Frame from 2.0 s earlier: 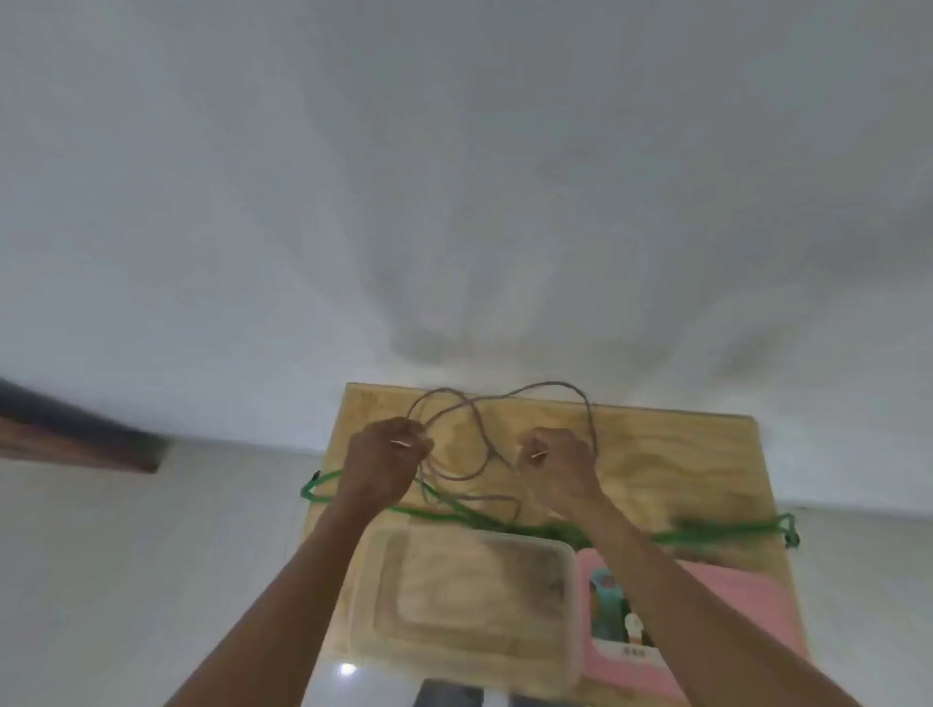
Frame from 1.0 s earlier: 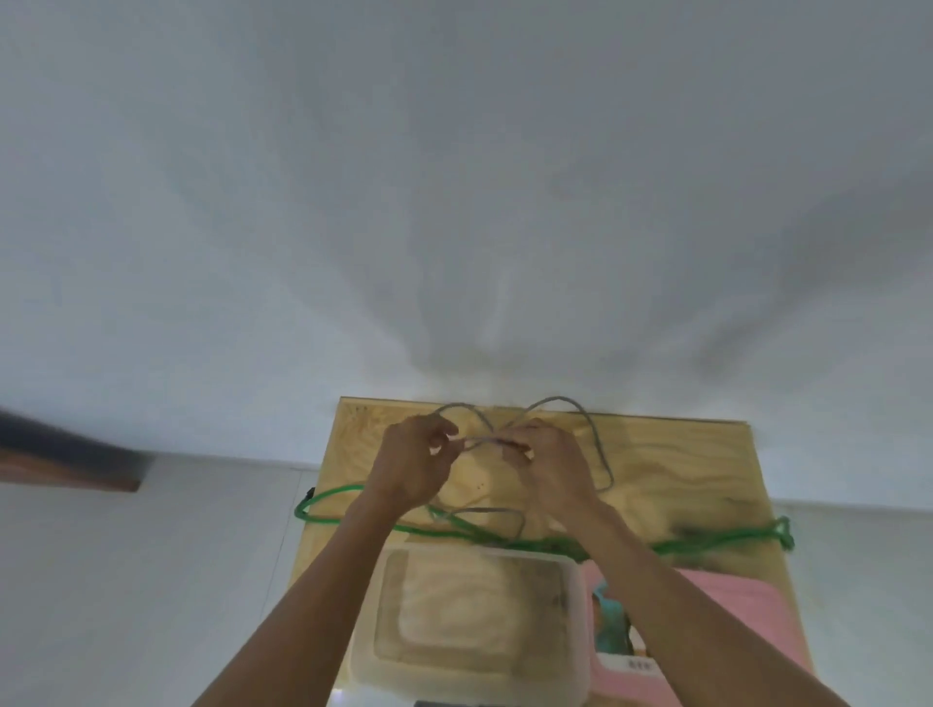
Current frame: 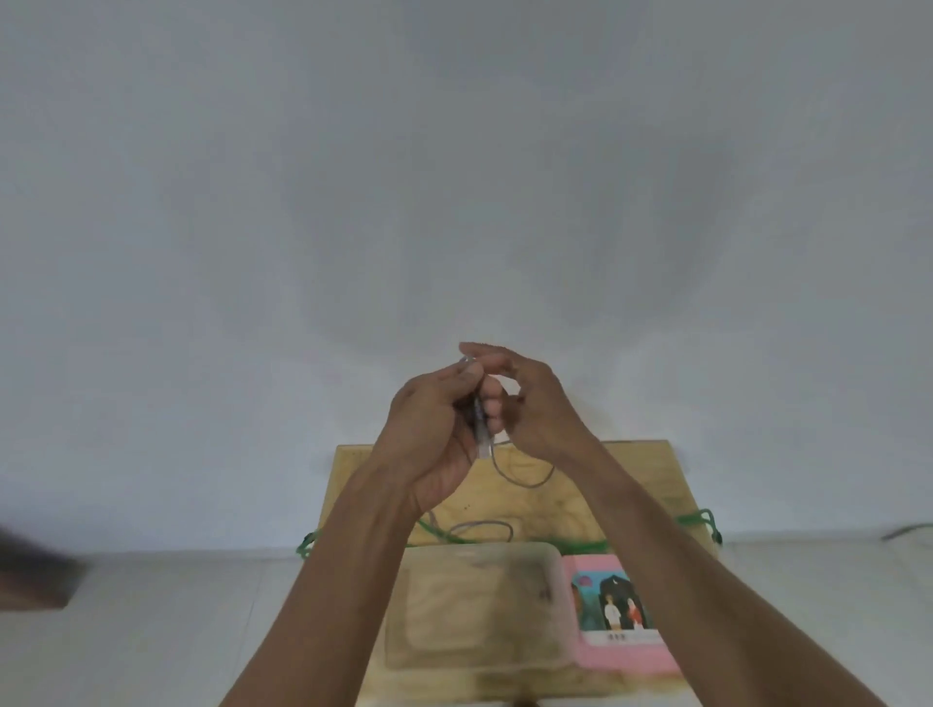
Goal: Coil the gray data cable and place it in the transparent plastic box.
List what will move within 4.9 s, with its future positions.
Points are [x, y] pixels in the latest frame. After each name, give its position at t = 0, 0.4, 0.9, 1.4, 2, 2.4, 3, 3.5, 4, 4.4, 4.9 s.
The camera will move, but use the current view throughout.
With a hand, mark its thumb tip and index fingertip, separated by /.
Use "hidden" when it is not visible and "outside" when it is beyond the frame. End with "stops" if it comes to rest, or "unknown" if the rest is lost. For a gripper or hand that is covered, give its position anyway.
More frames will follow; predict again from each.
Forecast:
gray data cable: [487, 442] [461, 458] [487, 416] [554, 397] [562, 434] [556, 460] [550, 436] [560, 376] [561, 336] [531, 330] [491, 334]
left hand: [480, 370]/[507, 369] [454, 398]/[477, 401] [490, 366]/[512, 367] [523, 390]/[545, 414] [572, 388]/[598, 401] [546, 364]/[568, 374] [539, 346]/[551, 359] [553, 329]/[585, 374] [579, 283]/[601, 286] [521, 241]/[541, 242] [435, 253]/[451, 249]
right hand: [494, 383]/[469, 359] [465, 446]/[450, 456] [502, 432]/[498, 458] [546, 398]/[535, 395] [556, 371]/[544, 370] [538, 419]/[533, 441] [533, 425]/[534, 442] [558, 317]/[561, 310] [536, 362]/[550, 380] [531, 379]/[514, 392] [536, 390]/[512, 401]

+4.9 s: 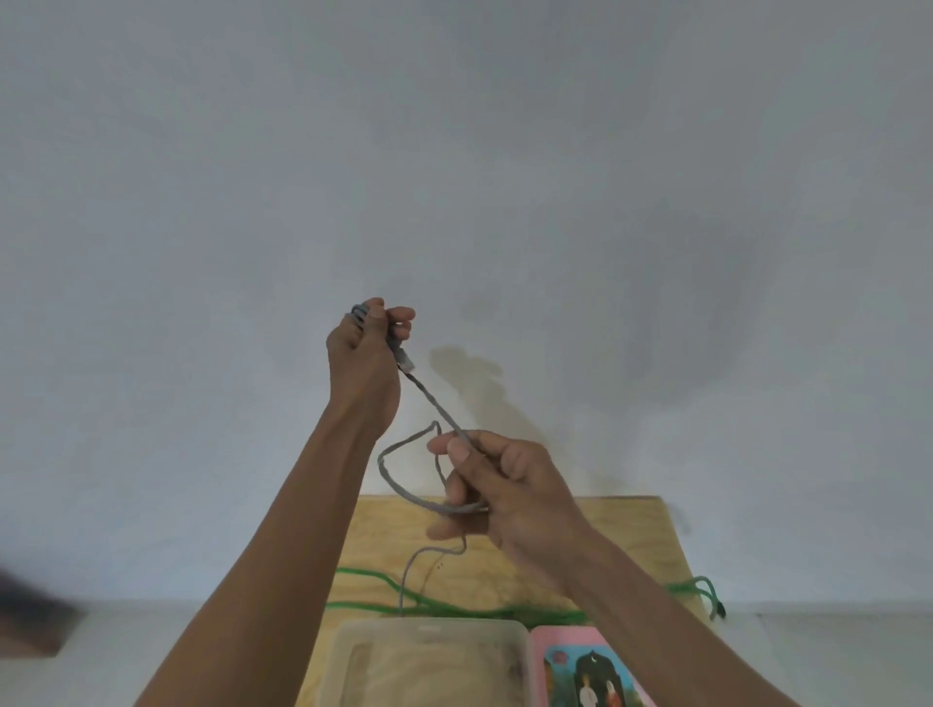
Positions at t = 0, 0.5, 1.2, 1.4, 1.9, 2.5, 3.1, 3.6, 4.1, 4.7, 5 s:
gray data cable: [420, 389] [456, 380] [520, 392] [489, 351] [474, 378] [512, 382] [487, 335] [516, 406] [543, 387] [496, 341] [478, 338]
left hand: [374, 309]/[388, 305] [449, 366]/[455, 378] [515, 357]/[554, 382] [461, 300]/[529, 327] [451, 332]/[509, 370] [523, 371]/[545, 392] [504, 337]/[515, 333] [502, 339]/[546, 414] [520, 328]/[582, 386] [485, 290]/[525, 331] [494, 333]/[504, 353]
right hand: [446, 450]/[425, 460] [482, 382]/[464, 398] [510, 370]/[517, 389] [492, 408]/[472, 423] [496, 390]/[493, 402] [513, 359]/[495, 369] [489, 413]/[478, 433] [507, 387]/[535, 368] [525, 346]/[521, 365] [497, 411]/[481, 424] [508, 412]/[494, 411]

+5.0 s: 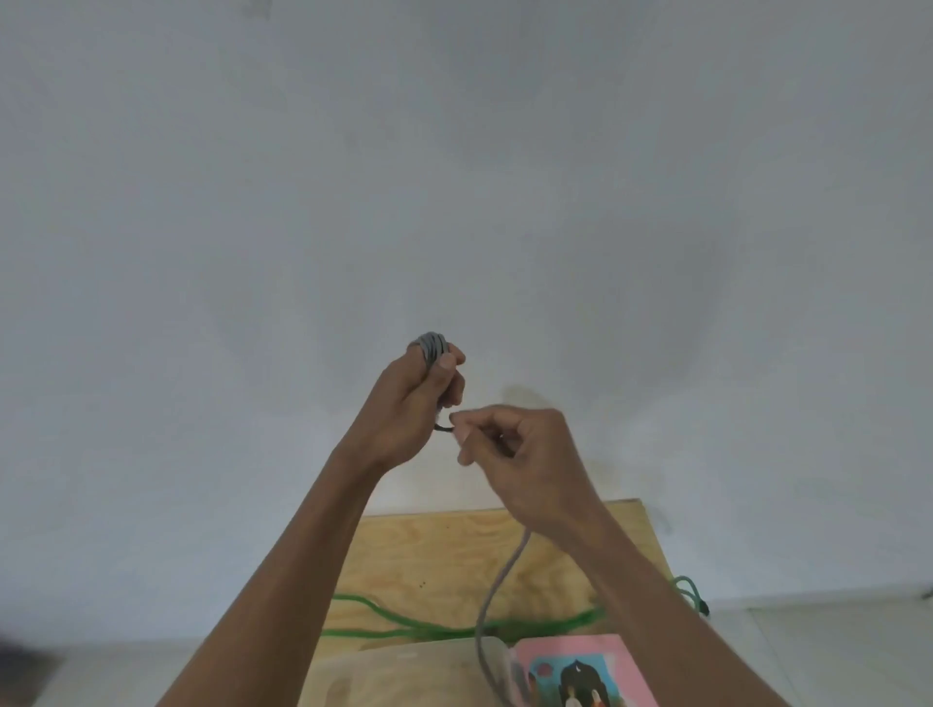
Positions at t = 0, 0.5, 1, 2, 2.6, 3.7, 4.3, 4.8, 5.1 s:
gray data cable: [432, 356] [481, 412] [472, 359] [466, 416] [476, 400] [433, 375] [438, 380] [456, 412] [453, 419]
left hand: [447, 350]/[460, 369] [466, 363]/[511, 418] [429, 307]/[513, 359] [427, 354]/[505, 422] [449, 335]/[461, 414] [400, 330]/[407, 366] [411, 338]/[418, 382] [416, 339]/[437, 401] [392, 331]/[415, 397]
right hand: [463, 428]/[449, 428] [485, 357]/[480, 349] [461, 420]/[464, 462] [470, 364]/[477, 384] [462, 341]/[475, 370] [478, 383]/[456, 369] [451, 373]/[451, 399] [452, 386]/[472, 409] [431, 389]/[454, 412]

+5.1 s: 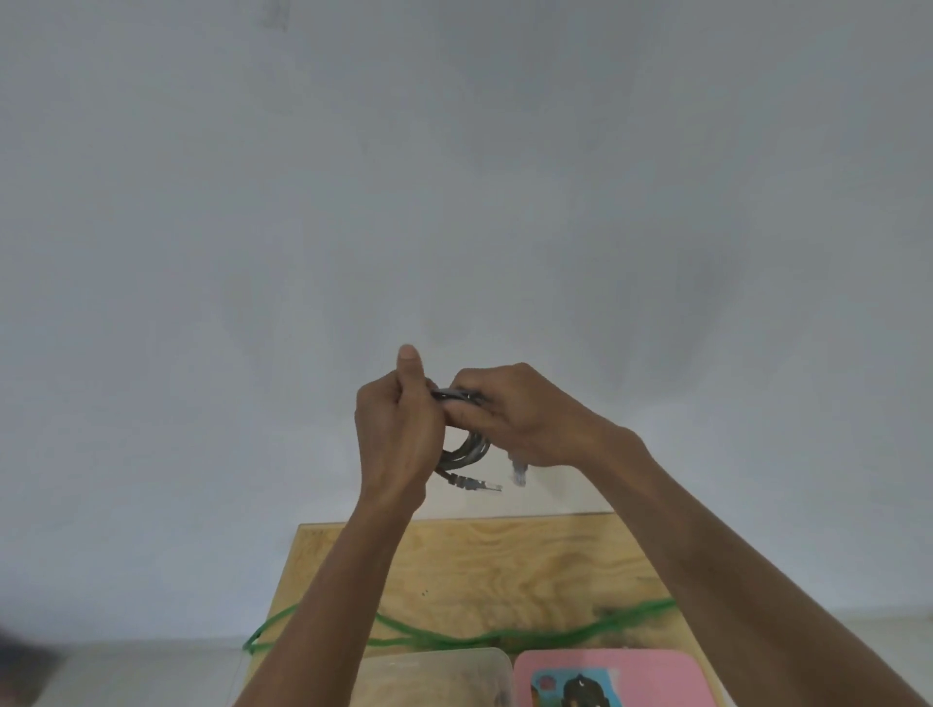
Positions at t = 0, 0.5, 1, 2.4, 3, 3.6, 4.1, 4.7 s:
gray data cable: [461, 429] [442, 405] [465, 434] [467, 414] [462, 419] [468, 424] [446, 422] [446, 418]
left hand: [402, 340]/[423, 405] [363, 345]/[408, 401] [432, 355]/[448, 428] [403, 364]/[434, 403] [399, 379]/[440, 421] [400, 370]/[441, 428] [382, 375]/[427, 426] [389, 367]/[425, 422]
right hand: [440, 398]/[463, 421] [451, 386]/[454, 423] [459, 401]/[481, 433] [471, 419]/[456, 409] [470, 412]/[451, 394] [477, 413]/[455, 412] [501, 403]/[449, 393] [461, 420]/[458, 384]

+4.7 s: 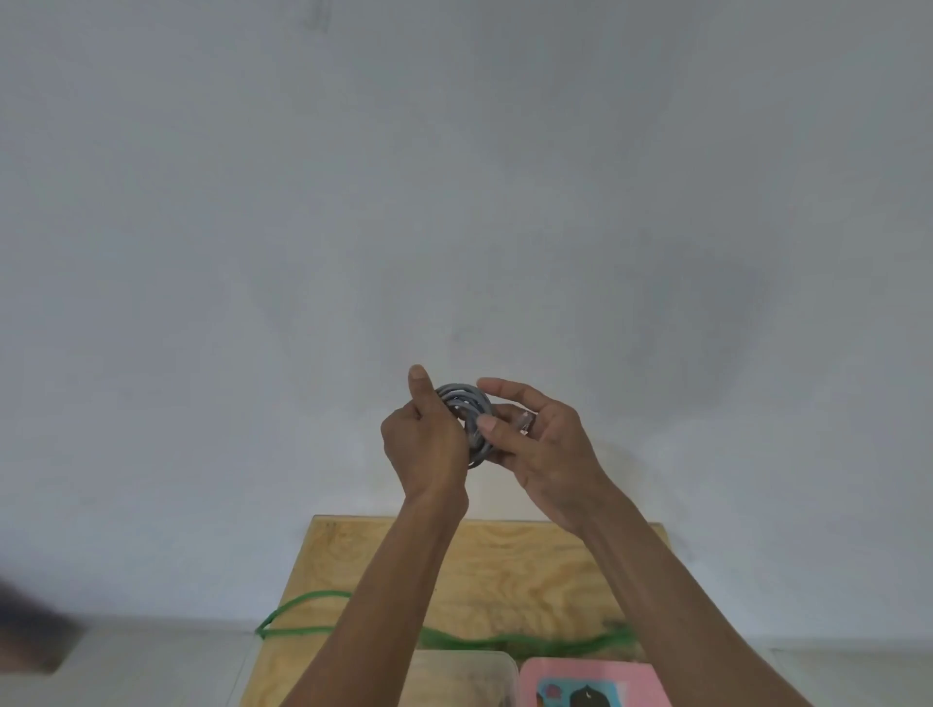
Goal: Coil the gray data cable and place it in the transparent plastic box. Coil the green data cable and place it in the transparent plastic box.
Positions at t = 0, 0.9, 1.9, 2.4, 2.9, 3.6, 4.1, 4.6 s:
gray data cable: [465, 420] [467, 427] [443, 437] [409, 490] [382, 622] outside outside outside
left hand: [411, 366]/[444, 423] [424, 361]/[438, 428] [392, 381]/[422, 440] [363, 446]/[403, 467] [351, 571]/[363, 601] [317, 658]/[331, 663] [317, 661]/[329, 659] [314, 664]/[323, 661]
right hand: [480, 422]/[478, 386] [465, 439]/[467, 394] [451, 442]/[455, 414] [419, 490]/[424, 470] [393, 620]/[394, 600] [365, 703]/[374, 693] [374, 689]/[375, 689] [382, 698]/[379, 693]

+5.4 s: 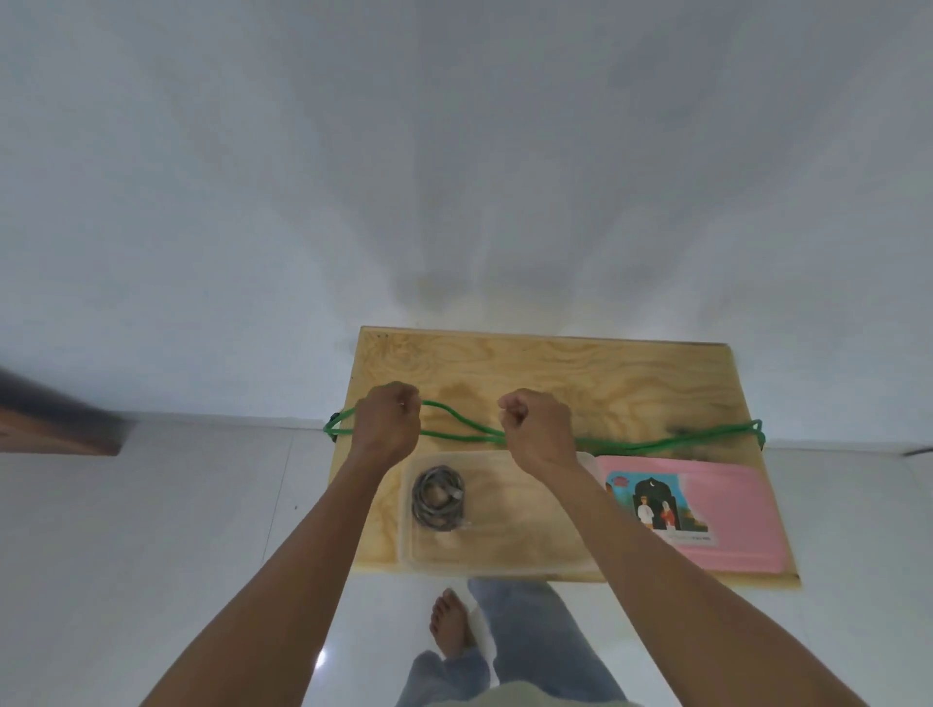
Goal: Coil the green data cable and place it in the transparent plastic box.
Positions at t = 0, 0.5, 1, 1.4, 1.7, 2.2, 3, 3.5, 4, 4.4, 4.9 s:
green data cable: [499, 436] [543, 375] [566, 294] [556, 207] [496, 178] outside hidden hidden hidden outside outside
left hand: [414, 397]/[415, 393] [411, 414]/[422, 390] [383, 361]/[383, 369] [373, 302]/[383, 317] [384, 202]/[412, 223] [535, 159]/[547, 188] [757, 114]/[788, 117] [578, 64]/[596, 72] [613, 101]/[607, 159] [645, 86]/[689, 160] outside
right hand: [510, 415]/[499, 410] [471, 415]/[457, 411] [471, 337]/[466, 330] [466, 225]/[474, 219] [494, 138]/[496, 130] [576, 280]/[572, 261] [643, 187]/[612, 193] [549, 249]/[538, 230] [629, 152]/[626, 165] [659, 90]/[661, 74] [648, 138]/[614, 144]

